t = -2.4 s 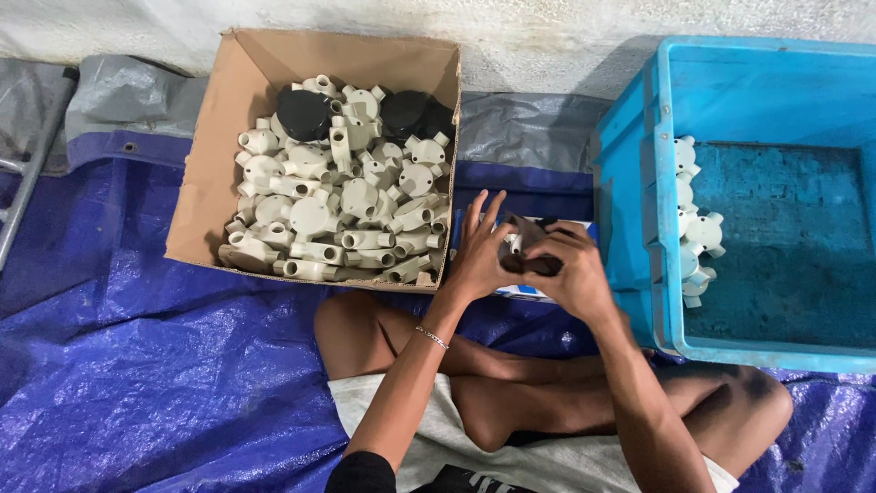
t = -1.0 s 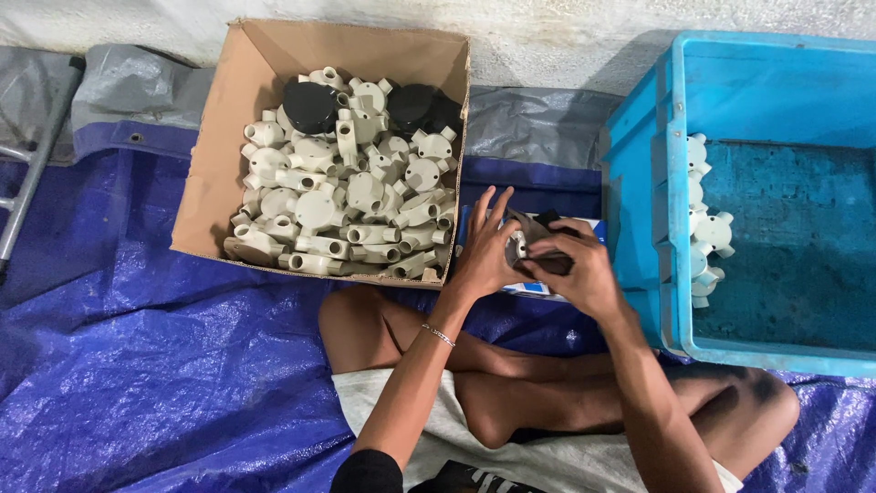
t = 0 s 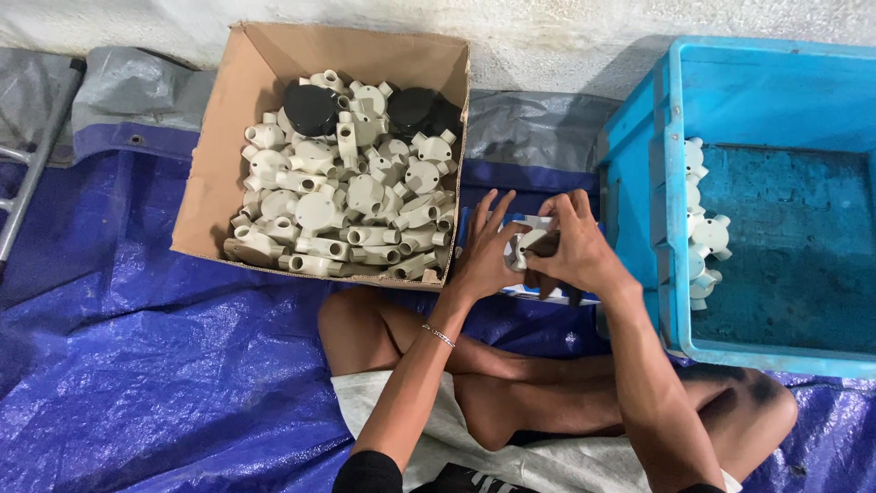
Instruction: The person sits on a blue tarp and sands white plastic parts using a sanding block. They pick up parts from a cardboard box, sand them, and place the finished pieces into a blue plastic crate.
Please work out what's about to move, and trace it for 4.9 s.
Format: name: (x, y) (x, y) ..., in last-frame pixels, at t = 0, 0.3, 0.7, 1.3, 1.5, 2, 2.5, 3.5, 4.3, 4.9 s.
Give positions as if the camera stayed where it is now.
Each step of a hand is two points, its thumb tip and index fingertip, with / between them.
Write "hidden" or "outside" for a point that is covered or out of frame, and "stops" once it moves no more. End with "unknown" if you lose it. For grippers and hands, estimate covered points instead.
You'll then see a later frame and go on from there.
dark brown sandpaper: (546, 253) (538, 253) (556, 248) (557, 242) (547, 252) (546, 252) (562, 244) (549, 251) (545, 250) (569, 250)
right hand: (529, 260)/(543, 213) (519, 239)/(544, 239) (543, 260)/(564, 223) (545, 256)/(568, 214) (528, 267)/(543, 234) (532, 281)/(535, 253) (544, 256)/(549, 229) (534, 263)/(531, 230) (535, 276)/(528, 251) (558, 255)/(550, 233)

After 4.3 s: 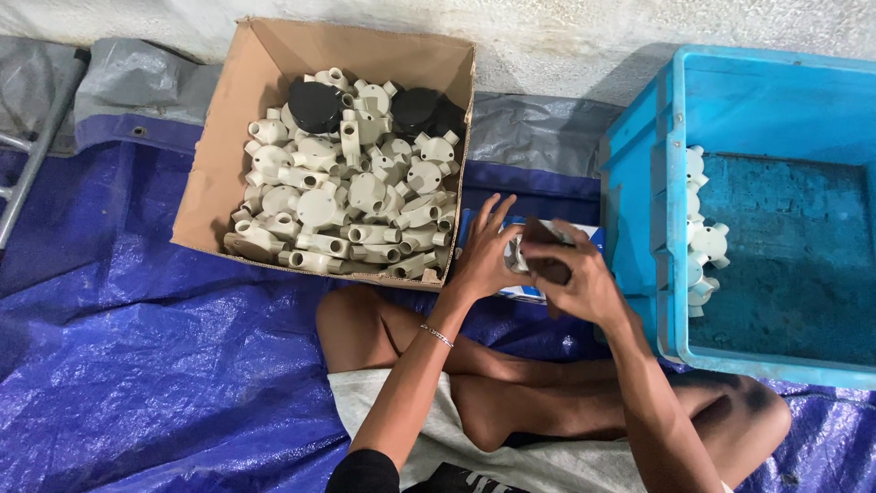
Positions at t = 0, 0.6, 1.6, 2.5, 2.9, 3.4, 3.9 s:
dark brown sandpaper: (545, 252) (569, 253) (561, 261) (559, 252) (557, 255) (545, 262) (553, 259)
right hand: (535, 278)/(528, 253) (558, 258)/(551, 236) (555, 278)/(544, 261) (552, 273)/(542, 246) (548, 281)/(537, 247) (539, 278)/(520, 260) (547, 262)/(546, 240)

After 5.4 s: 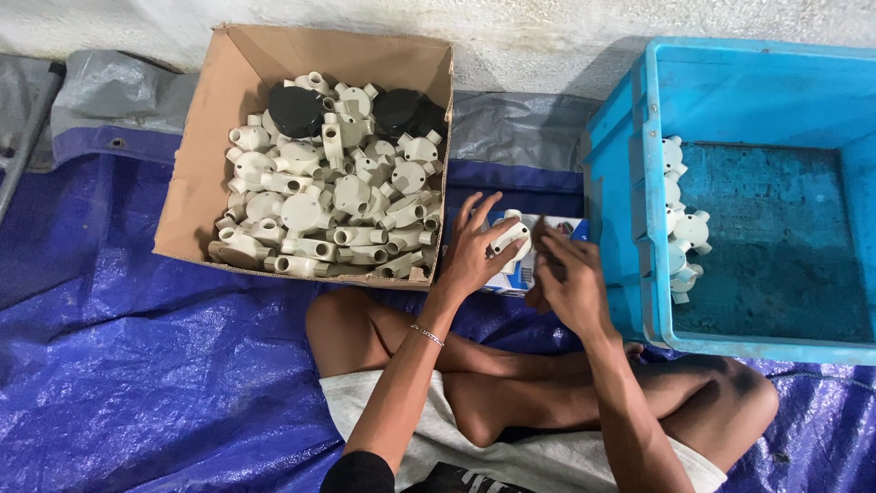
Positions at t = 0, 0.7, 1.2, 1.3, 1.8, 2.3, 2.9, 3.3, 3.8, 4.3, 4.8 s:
dark brown sandpaper: (543, 257) (538, 256) (537, 254) (536, 255) (539, 259) (551, 263) (564, 242) (526, 236) (535, 233) stops
left hand: (524, 241)/(519, 219) (525, 242)/(519, 220) (524, 242)/(518, 218) (524, 241)/(519, 219) (523, 241)/(520, 222) (534, 265)/(512, 225) (524, 270)/(519, 219) (517, 269)/(510, 224) (523, 268)/(515, 221) stops
right hand: (541, 258)/(541, 237) (534, 284)/(536, 240) (534, 296)/(534, 243) (534, 299)/(534, 248) (536, 288)/(536, 241) (544, 287)/(544, 242) (571, 250)/(566, 208) (525, 262)/(508, 238) (530, 259)/(528, 228) (519, 245)/(524, 235) (525, 238)/(524, 226)

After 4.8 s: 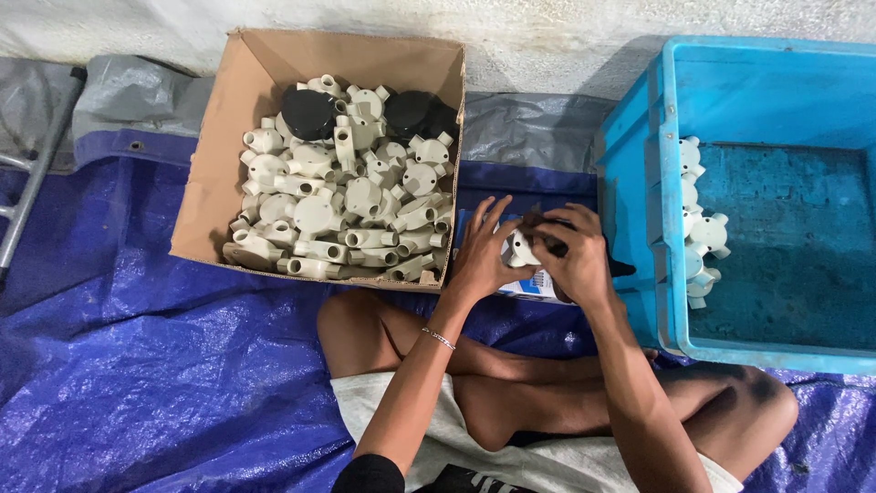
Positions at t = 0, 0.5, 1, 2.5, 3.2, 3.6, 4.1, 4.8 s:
right hand: (536, 241)/(535, 230) (529, 257)/(528, 246) (543, 252)/(546, 240) (526, 255)/(530, 243) (533, 241)/(538, 233) (522, 251)/(528, 240) (522, 244)/(528, 233) (539, 238)/(547, 226)

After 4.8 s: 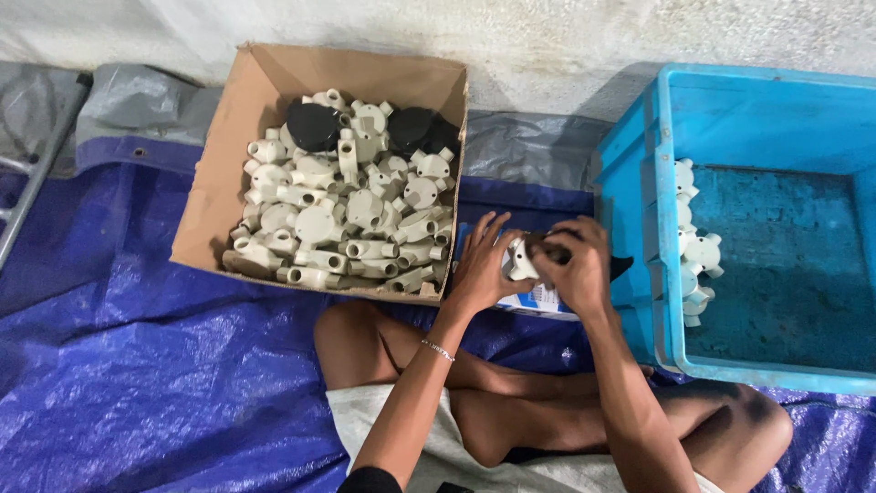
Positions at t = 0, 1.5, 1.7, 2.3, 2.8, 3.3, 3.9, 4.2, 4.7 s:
dark brown sandpaper: (552, 252) (564, 263) (566, 266) (564, 248) (545, 252) (542, 253) (558, 283) (560, 279) (565, 271)
left hand: (531, 285)/(521, 235) (535, 277)/(518, 212) (532, 270)/(517, 225) (535, 277)/(526, 254) (530, 269)/(522, 252) (529, 266)/(521, 253) (534, 266)/(520, 250) stops
right hand: (538, 253)/(546, 241) (536, 267)/(554, 255) (542, 267)/(554, 261) (543, 243)/(548, 233) (527, 268)/(530, 250) (524, 256)/(524, 242) (571, 279)/(564, 266) (541, 268)/(559, 241) (547, 267)/(556, 241)

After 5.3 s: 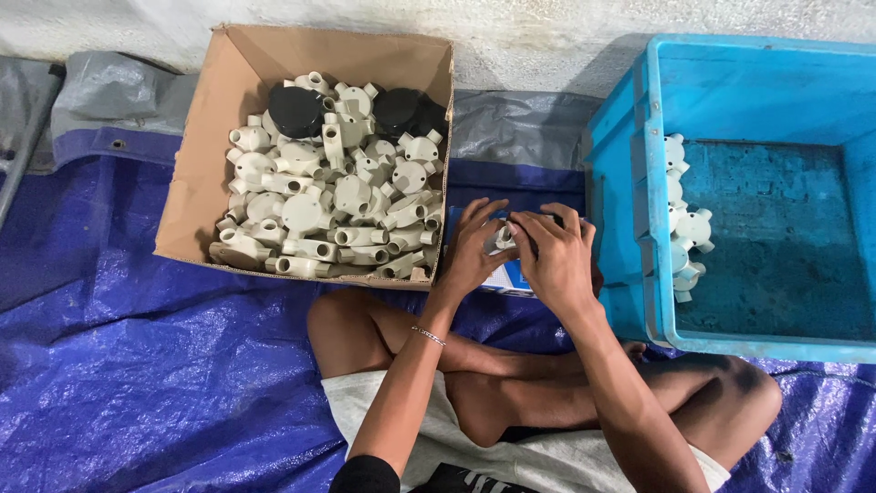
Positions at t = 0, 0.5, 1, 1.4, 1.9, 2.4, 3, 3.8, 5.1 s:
dark brown sandpaper: (534, 233) (532, 245) (549, 246) (536, 234) (556, 249) (564, 251) (544, 240) (524, 220) (525, 214)
left hand: (523, 251)/(509, 231) (522, 252)/(511, 230) (525, 248)/(508, 231) (525, 249)/(509, 230) (526, 248)/(508, 230) (524, 250)/(514, 212) (523, 255)/(517, 225) (519, 245)/(513, 224) (519, 243)/(509, 225)
right hand: (511, 226)/(512, 219) (524, 260)/(521, 235) (550, 262)/(548, 238) (538, 243)/(530, 220) (554, 270)/(548, 253) (537, 253)/(552, 225) (532, 250)/(523, 220) (516, 240)/(512, 221) (513, 237)/(516, 221)

